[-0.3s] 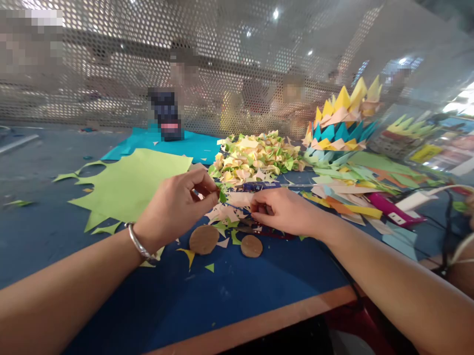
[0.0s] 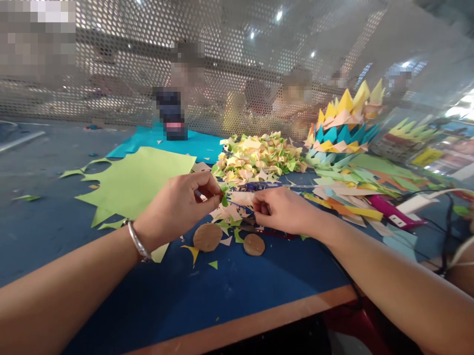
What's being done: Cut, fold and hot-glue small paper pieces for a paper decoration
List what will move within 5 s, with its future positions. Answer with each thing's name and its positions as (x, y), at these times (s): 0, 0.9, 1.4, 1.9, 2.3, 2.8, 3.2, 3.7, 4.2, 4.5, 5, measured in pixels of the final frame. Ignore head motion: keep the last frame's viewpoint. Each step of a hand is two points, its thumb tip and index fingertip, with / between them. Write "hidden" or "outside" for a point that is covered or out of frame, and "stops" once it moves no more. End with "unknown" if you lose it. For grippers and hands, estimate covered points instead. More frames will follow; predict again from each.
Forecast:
small folded green paper piece: (224, 199) (220, 193) (223, 193) (222, 192) (220, 189) (212, 170) (210, 169) (206, 165) (204, 164) stops
thin blue stick: hidden hidden (262, 203) (261, 184) (256, 189) (249, 197) (244, 203) hidden hidden hidden hidden
left hand: (218, 198)/(215, 203) (215, 193)/(213, 198) (217, 193)/(215, 198) (215, 193)/(212, 196) (214, 190)/(211, 193) (207, 175)/(203, 173) (205, 173)/(202, 171) (201, 170)/(198, 170) (198, 169)/(197, 168) stops
right hand: (260, 216)/(261, 218) (256, 204)/(249, 203) (259, 200)/(254, 195) (261, 190)/(261, 191) (262, 200)/(258, 201) (258, 206)/(250, 201) (256, 209)/(251, 208) (227, 197)/(230, 200) (212, 192)/(214, 193) stops

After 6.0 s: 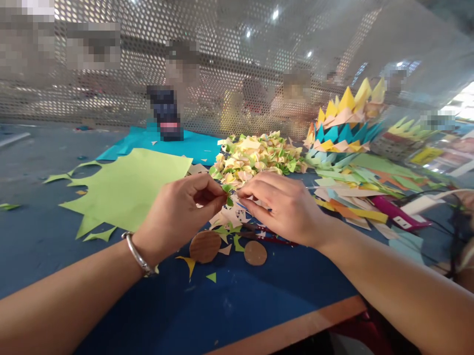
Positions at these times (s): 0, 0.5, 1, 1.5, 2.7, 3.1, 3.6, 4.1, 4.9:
small folded green paper piece: (229, 197) (232, 198) (231, 196) (232, 187) (234, 195) (234, 195) (227, 185) (235, 193) hidden
left hand: (221, 199)/(221, 202) (222, 201)/(225, 205) (224, 199)/(225, 202) (223, 195)/(226, 201) (226, 202)/(228, 209) (226, 203)/(228, 211) (224, 193)/(221, 196) (233, 198)/(226, 202) (212, 175)/(202, 194)
right hand: (243, 199)/(240, 201) (242, 200)/(240, 204) (242, 203)/(240, 195) (237, 203)/(237, 193) (239, 202)/(241, 200) (239, 205)/(240, 201) (237, 202)/(241, 199) (244, 201)/(250, 204) (284, 156)/(286, 160)

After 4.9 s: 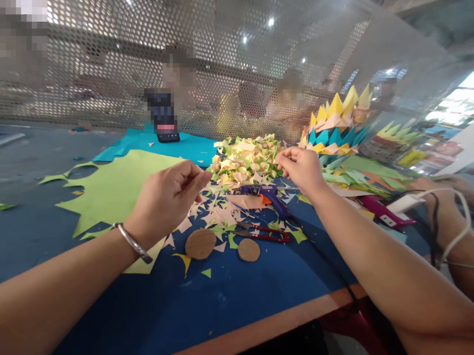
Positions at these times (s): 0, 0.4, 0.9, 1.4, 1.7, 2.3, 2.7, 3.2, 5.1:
large light green paper sheet: (123, 189) (123, 189) (123, 189) (123, 189) (136, 178) (177, 142) (229, 186) (231, 184) (213, 140)
left hand: (206, 175)/(197, 193) (209, 190)/(211, 196) (189, 183)/(187, 189) unknown
right hand: (276, 158)/(278, 162) (276, 152)/(276, 157) (247, 197)/(251, 203) (251, 205)/(255, 211) (259, 194)/(268, 201) (246, 192)/(253, 198) (242, 184)/(244, 188) (239, 191)/(247, 193) (258, 166)/(258, 169)

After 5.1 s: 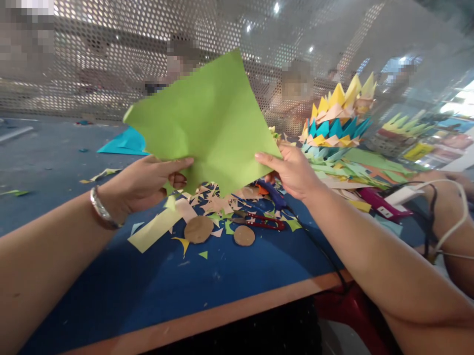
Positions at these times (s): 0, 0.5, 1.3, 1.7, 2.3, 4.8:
large light green paper sheet: (205, 126) (206, 125) (207, 123) (205, 115) (203, 125) (169, 110)
larger cardboard disc: (199, 230) (198, 229) (221, 176) (218, 181) (222, 178) (202, 163)
right hand: (252, 155)/(254, 158) (196, 250)/(194, 219) (220, 189)/(217, 168) (216, 195)/(214, 173) (220, 190)/(216, 168) (247, 177)/(253, 181)

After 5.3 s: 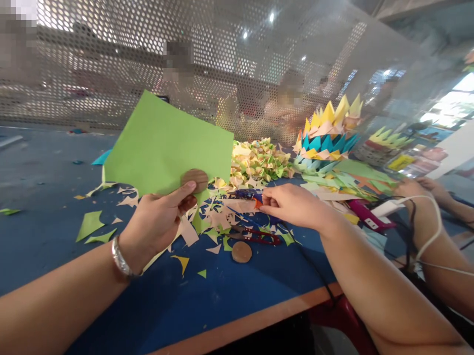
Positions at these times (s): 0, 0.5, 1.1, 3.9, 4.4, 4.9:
large light green paper sheet: (172, 150) (176, 153) (181, 158) (194, 162) (195, 153) (199, 147)
larger cardboard disc: (195, 181) (199, 184) (204, 187) (216, 191) stops
red thread snips: (256, 236) (256, 236) (261, 220) (235, 187) stops
right hand: (260, 208)/(269, 212) (247, 227)/(254, 229) (257, 228)/(261, 228) (233, 186)/(239, 205) (233, 189)/(237, 206) (232, 190)/(238, 208)

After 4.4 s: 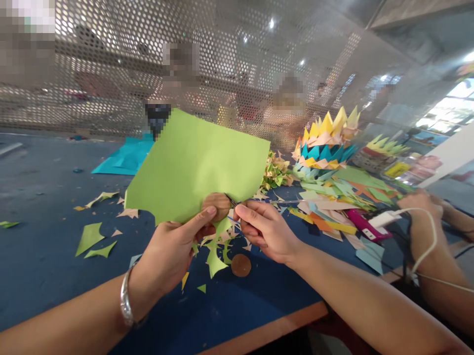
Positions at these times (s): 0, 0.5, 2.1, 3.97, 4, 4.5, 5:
large light green paper sheet: (198, 170) (201, 164) hidden (230, 188) (232, 185) (230, 177) (218, 158)
larger cardboard disc: (216, 206) (216, 207) hidden (237, 213) (237, 212) (228, 222) (213, 210)
red thread snips: (236, 205) (236, 206) (237, 215) (260, 201) (260, 201) (249, 209) (238, 216)
right hand: (235, 206)/(238, 222) (234, 208)/(239, 224) (234, 213)/(241, 228) (244, 212)/(254, 210) (245, 213)/(255, 210) (236, 219)/(243, 216) (232, 224)/(246, 234)

